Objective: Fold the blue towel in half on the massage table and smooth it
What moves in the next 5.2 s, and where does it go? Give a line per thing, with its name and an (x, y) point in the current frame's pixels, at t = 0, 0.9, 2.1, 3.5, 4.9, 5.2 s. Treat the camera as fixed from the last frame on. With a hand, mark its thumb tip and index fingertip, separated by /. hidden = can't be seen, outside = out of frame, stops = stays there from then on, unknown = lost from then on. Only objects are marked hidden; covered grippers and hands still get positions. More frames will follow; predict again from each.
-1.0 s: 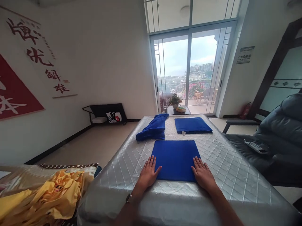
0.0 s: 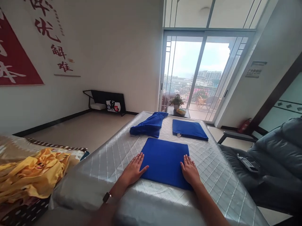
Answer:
left hand: (148, 167)/(144, 155) (179, 164)/(178, 158) (152, 152)/(146, 145) (153, 157)/(149, 148) (166, 148)/(164, 142) (155, 144)/(152, 139)
right hand: (181, 164)/(184, 157) (181, 164)/(184, 156) (181, 163)/(183, 156) (181, 154)/(183, 149) stops

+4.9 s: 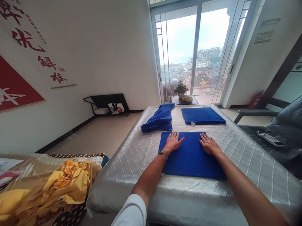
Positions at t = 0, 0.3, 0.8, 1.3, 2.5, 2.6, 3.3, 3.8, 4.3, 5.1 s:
left hand: (183, 139)/(178, 133) (171, 137)/(165, 132) (175, 135)/(170, 131) (198, 139)/(192, 134) (192, 144)/(187, 137) (203, 147)/(198, 140) (174, 147)/(166, 141) (196, 153)/(189, 143) (188, 161)/(183, 150) (212, 169)/(205, 154)
right hand: (199, 140)/(200, 135) (199, 140)/(200, 134) (198, 137)/(199, 132) (198, 137)/(200, 132) (200, 145)/(202, 139) (201, 146)/(201, 139) (201, 145)/(202, 138) (206, 164)/(206, 154) stops

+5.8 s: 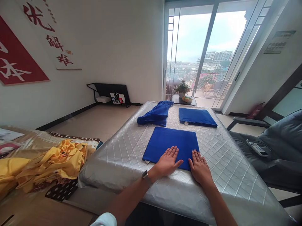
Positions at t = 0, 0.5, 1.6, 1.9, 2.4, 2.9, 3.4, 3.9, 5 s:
left hand: (182, 162)/(179, 149) (176, 159)/(175, 148) (178, 160)/(177, 149) (171, 159)/(170, 147) (193, 164)/(194, 152) (170, 160)/(170, 149) (170, 161)/(168, 148) (195, 167)/(193, 153) (159, 160)/(153, 145)

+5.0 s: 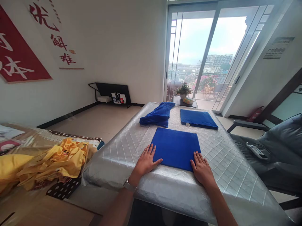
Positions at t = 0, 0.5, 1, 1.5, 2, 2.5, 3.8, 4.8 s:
left hand: (161, 160)/(156, 146) (161, 160)/(156, 146) (192, 156)/(188, 145) (173, 149)/(170, 140) (166, 146)/(161, 138) (163, 144)/(156, 137) (198, 139)/(197, 134) (167, 133)/(161, 128)
right hand: (192, 161)/(194, 153) (191, 156)/(193, 148) (191, 152)/(193, 145) (191, 151)/(193, 145) (191, 151)/(193, 145) (191, 149)/(193, 144) (190, 142)/(191, 135) (191, 137)/(192, 133)

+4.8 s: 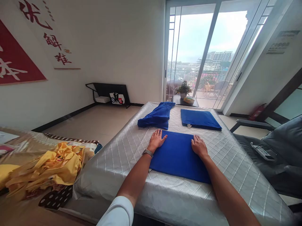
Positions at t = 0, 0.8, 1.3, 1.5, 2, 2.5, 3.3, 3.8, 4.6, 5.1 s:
left hand: (167, 136)/(161, 131) (169, 135)/(165, 130) (194, 156)/(192, 147) (175, 152)/(172, 143) (165, 152)/(160, 142) (198, 168)/(195, 156) (160, 164)/(155, 150) (161, 167)/(155, 150) (196, 159)/(190, 148) (165, 151)/(160, 142)
right hand: (193, 140)/(194, 136) (194, 153)/(196, 146) (194, 154)/(195, 147) (193, 153)/(195, 146) (194, 165)/(195, 155) (195, 168)/(196, 158) (196, 169)/(196, 159) (196, 169)/(196, 159) (194, 158)/(195, 150) (193, 157)/(195, 149)

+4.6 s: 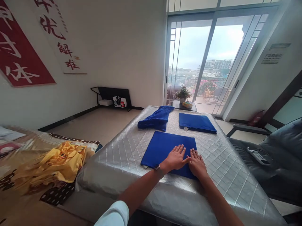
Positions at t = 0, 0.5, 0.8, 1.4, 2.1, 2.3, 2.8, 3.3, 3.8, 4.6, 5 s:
left hand: (190, 158)/(186, 148) (162, 151)/(158, 142) (158, 151)/(153, 142) (157, 151)/(154, 143) (194, 145)/(192, 139) (184, 143)/(182, 138) (161, 136)/(157, 132) (162, 136)/(157, 132) (161, 137)/(157, 132) (188, 142)/(185, 137) (165, 137)/(160, 132)
right hand: (189, 158)/(191, 150) (188, 157)/(191, 150) (188, 157)/(191, 150) (188, 143)/(191, 139) (190, 145)/(190, 139) (189, 143)/(191, 139) stops

